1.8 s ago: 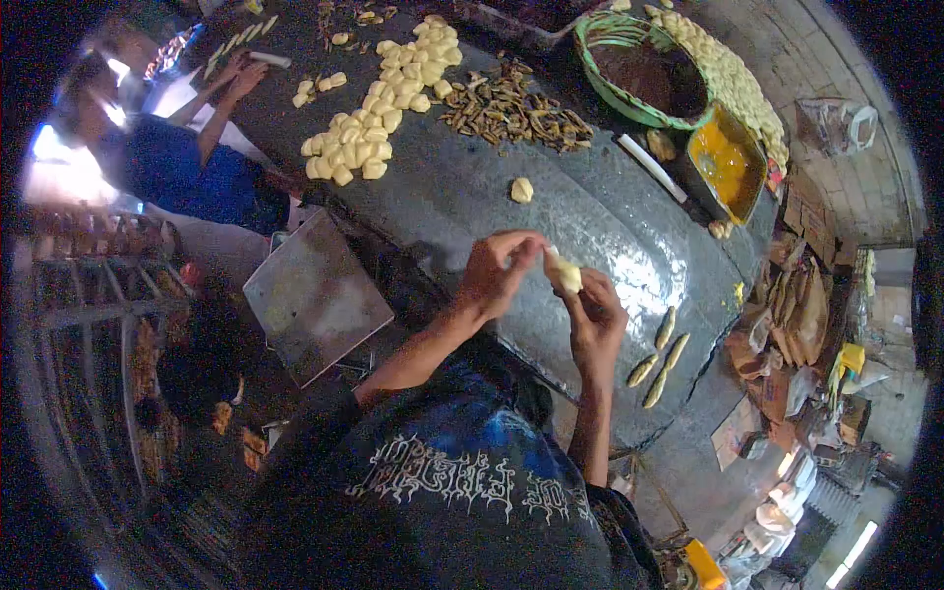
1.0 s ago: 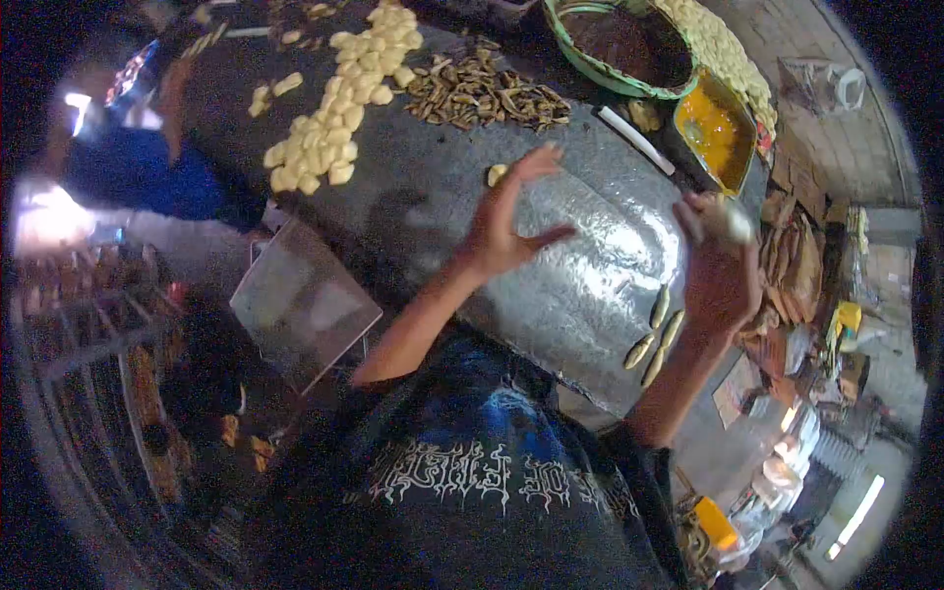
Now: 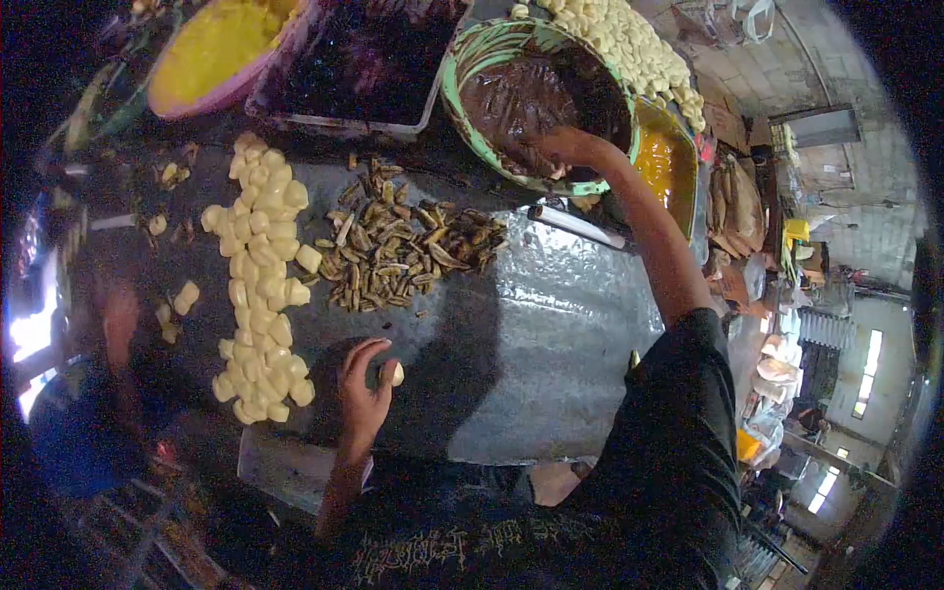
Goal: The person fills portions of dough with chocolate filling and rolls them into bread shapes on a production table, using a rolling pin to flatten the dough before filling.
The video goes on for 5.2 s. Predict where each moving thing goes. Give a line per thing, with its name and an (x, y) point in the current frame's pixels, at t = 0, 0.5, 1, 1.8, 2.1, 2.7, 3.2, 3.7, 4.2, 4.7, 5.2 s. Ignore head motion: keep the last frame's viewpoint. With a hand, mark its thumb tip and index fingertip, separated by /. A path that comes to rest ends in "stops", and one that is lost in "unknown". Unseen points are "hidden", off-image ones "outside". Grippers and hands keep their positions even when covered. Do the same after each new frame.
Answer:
dough piece shaped into a filled roll: (543, 147) (568, 383) (552, 472) (332, 385) (308, 363) (404, 542) outside outside (568, 459) (529, 402) (524, 402)
brown banana slice: hidden hidden hidden hidden (418, 241) (413, 561) outside hidden hidden hidden hidden
left hand: (393, 361)/(385, 346) (499, 384)/(535, 365) (518, 473)/(538, 460) (326, 409)/(308, 371) (306, 390)/(284, 346) (422, 537)/(356, 421) outside/(590, 566) (648, 583)/(650, 575) (559, 449)/(550, 440) (527, 393)/(523, 378) (511, 389)/(508, 373)
right hand: (538, 162)/(528, 153) (635, 371)/(551, 365) (556, 485)/(554, 467) (425, 263)/(428, 253) (419, 251)/(419, 242) (461, 552)/(450, 560) outside (654, 580)/outside (575, 446)/(580, 439) (536, 390)/(553, 376) (593, 253)/(602, 230)

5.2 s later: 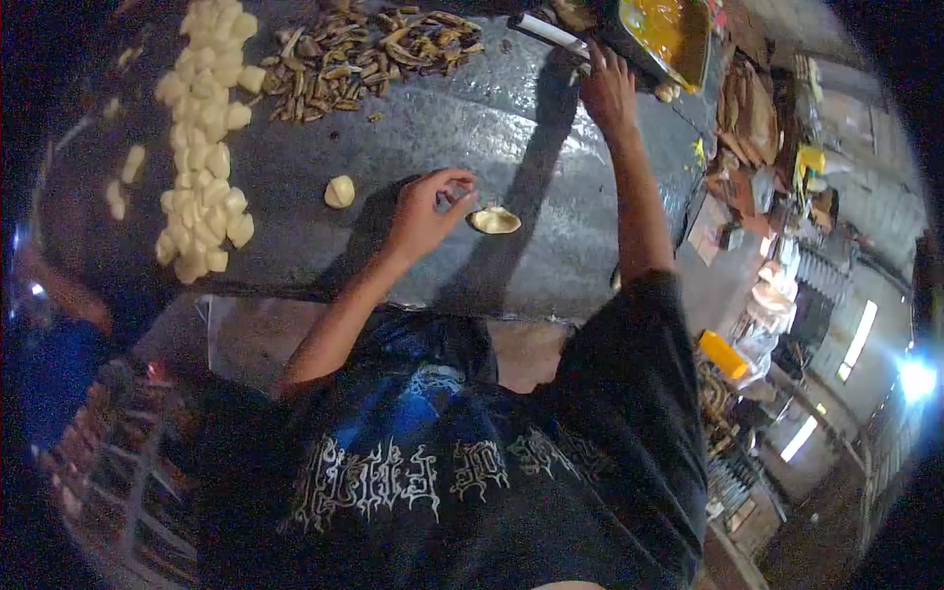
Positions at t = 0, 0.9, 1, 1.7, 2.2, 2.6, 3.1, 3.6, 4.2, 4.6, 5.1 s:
dough piece shaped into a filled roll: (494, 221) (494, 221) (494, 221) (494, 221) (501, 224) (499, 222) (493, 213) (497, 214) (497, 211) (501, 206) (505, 183)
white rolling pin: (563, 40) (486, 226) (489, 222) (491, 152) (543, 99) (475, 152) (607, 97) stops
left hand: (472, 200)/(470, 181) (481, 234)/(468, 197) (478, 226)/(463, 187) (472, 178)/(481, 152) (490, 251)/(490, 230) (491, 195)/(486, 186) (494, 200)/(493, 185) (489, 210)/(501, 196) (482, 235)/(487, 216) (496, 249)/(499, 215) (487, 177)/(478, 130)
right hand: (582, 70)/(592, 46) (510, 242)/(505, 213) (504, 234)/(513, 196) (519, 176)/(538, 134) (562, 142)/(558, 137) (529, 211)/(518, 186) (532, 198)/(534, 173) (519, 201)/(515, 182) (507, 241)/(503, 227) (496, 250)/(501, 217) (504, 196)/(534, 155)

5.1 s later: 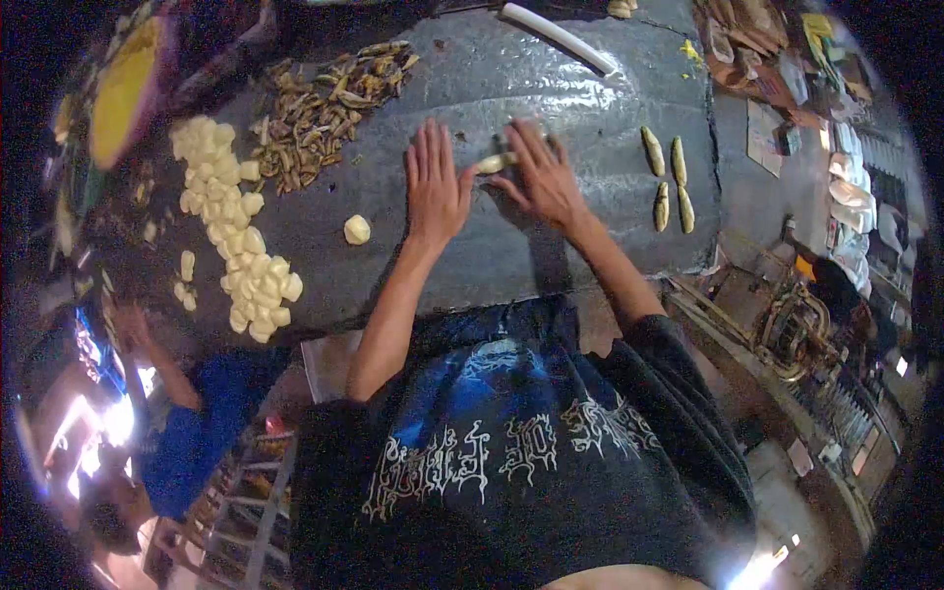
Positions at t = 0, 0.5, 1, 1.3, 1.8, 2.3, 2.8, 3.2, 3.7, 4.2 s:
dough piece shaped into a filled roll: (494, 164) (592, 183) (702, 182) stops
shaped dough roll: (679, 159) (679, 159) (679, 159) (679, 159) (675, 161) (462, 237) (473, 384) (453, 391) (394, 356) (404, 352)
shaped dough roll: (652, 150) (652, 150) (652, 150) (652, 150) (652, 150) (652, 150) (653, 154) (435, 340) (402, 336) (402, 332)
left hand: (472, 166)/(443, 129) (474, 225)/(454, 195) (493, 249)/(467, 231) (476, 267)/(454, 251) (426, 231)/(421, 217) (479, 236)/(481, 230) (484, 386)/(477, 377) (456, 393)/(453, 388) (399, 357)/(392, 359) (409, 354)/(402, 358)
right hand: (501, 176)/(509, 127) (601, 193)/(597, 192) (702, 201)/(712, 208) (711, 214)/(720, 204) (672, 164)/(674, 155) (628, 207)/(632, 183) (647, 145)/(646, 152) (460, 354)/(457, 349) (409, 348)/(410, 333) (403, 342)/(402, 330)

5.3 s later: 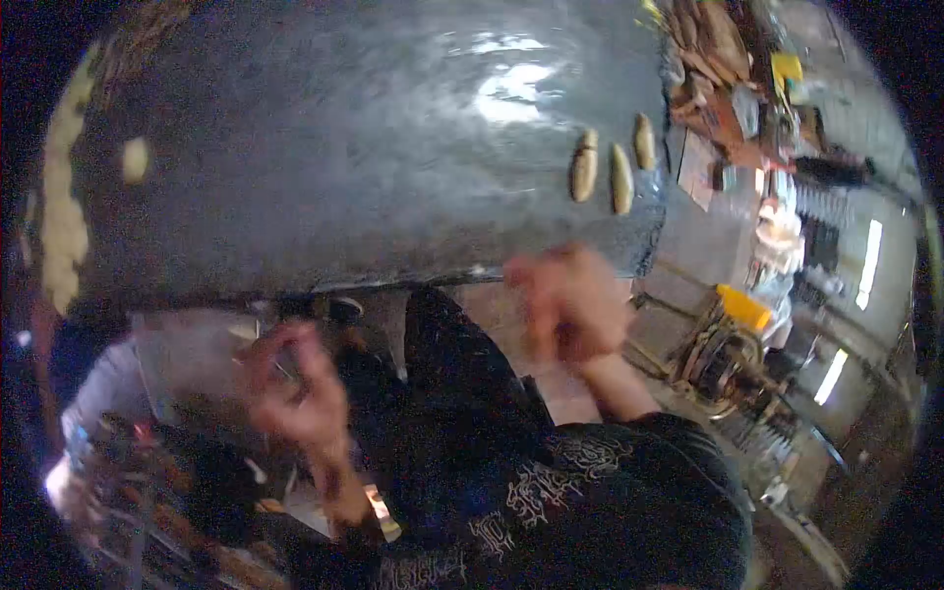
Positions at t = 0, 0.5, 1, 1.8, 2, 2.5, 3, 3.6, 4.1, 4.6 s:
shaped dough roll: (584, 165) (589, 148) (248, 354) (242, 389) (245, 389) stops
shaped dough roll: (621, 178) (621, 172) (304, 330) (231, 382) (234, 385) (230, 389) (236, 376) (232, 380) (230, 383) (242, 374)
left hand: (305, 342)/(285, 326) (603, 174)/(577, 158) (241, 384)/(225, 358) (240, 398)/(237, 402) (244, 398)/(241, 404) (244, 401)/(241, 407) (251, 362)/(245, 367) (246, 346)/(242, 351) (238, 360)/(236, 368) (249, 374)/(244, 381)
right hand: (509, 279)/(506, 266) (620, 190)/(627, 182) (312, 328)/(313, 305) (238, 385)/(238, 373) (242, 387)/(241, 377) (233, 384)/(239, 376) (354, 319)/(347, 318) (315, 355)/(309, 353) (215, 399)/(215, 395) (196, 395)/(203, 389)

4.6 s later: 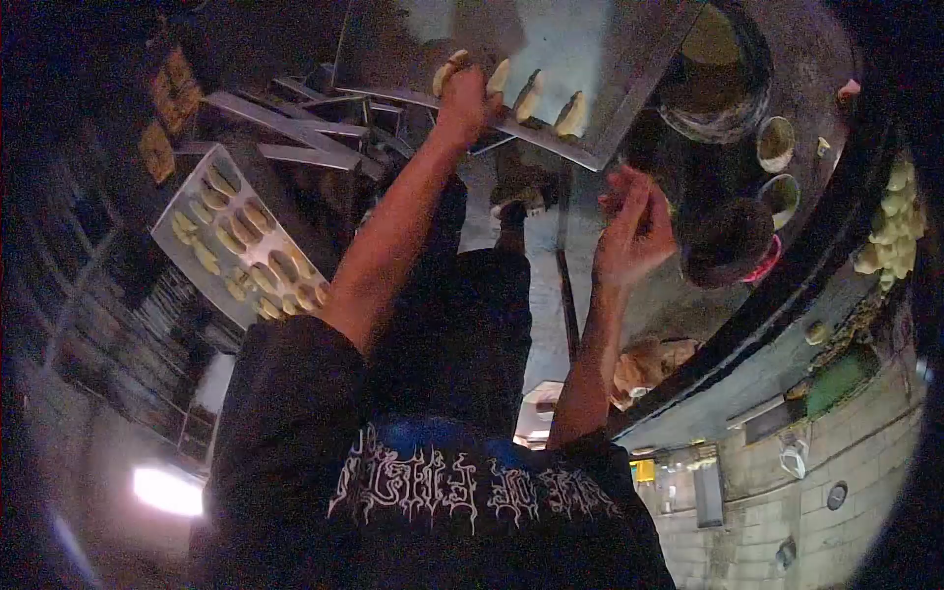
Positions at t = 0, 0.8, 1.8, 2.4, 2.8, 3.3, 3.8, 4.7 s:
dough piece shaped into a filled roll: hidden hidden (693, 440) (398, 50) (415, 51) (422, 54) (421, 58) (434, 70)
shaped dough roll: (448, 71) (448, 71) (448, 71) (448, 71) (451, 73) (459, 66) (463, 67) (468, 79)
left hand: (500, 98)/(484, 78) (515, 99)/(502, 79) (529, 219)/(536, 215) (407, 57)/(403, 57) (420, 65)/(412, 47) (427, 61)/(417, 51) (426, 71)/(415, 55) (386, 148)/(380, 131)
right hand: (639, 179)/(625, 169) (701, 452)/(703, 442) (680, 446)/(687, 425) (387, 76)/(405, 55) (443, 66)/(460, 59) (438, 69)/(463, 66) (451, 73)/(472, 57) (596, 275)/(630, 259)

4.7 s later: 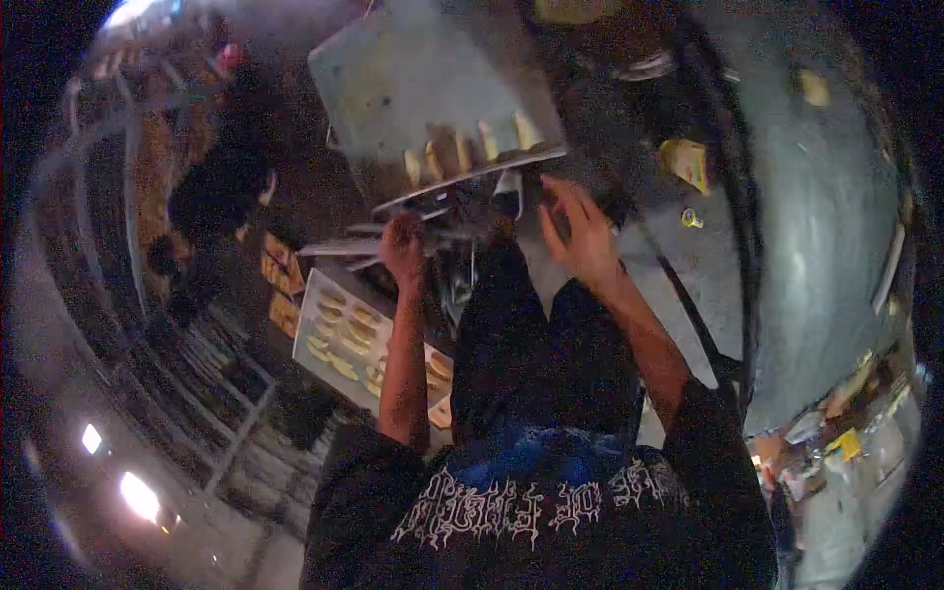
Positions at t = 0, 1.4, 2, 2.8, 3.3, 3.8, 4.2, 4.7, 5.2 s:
small round dough ball: (814, 87) (814, 87) (814, 87) (814, 87) (818, 57) (818, 28) (824, 36) (815, 34) (815, 34)
right hand: (545, 209)/(548, 178) outside unknown

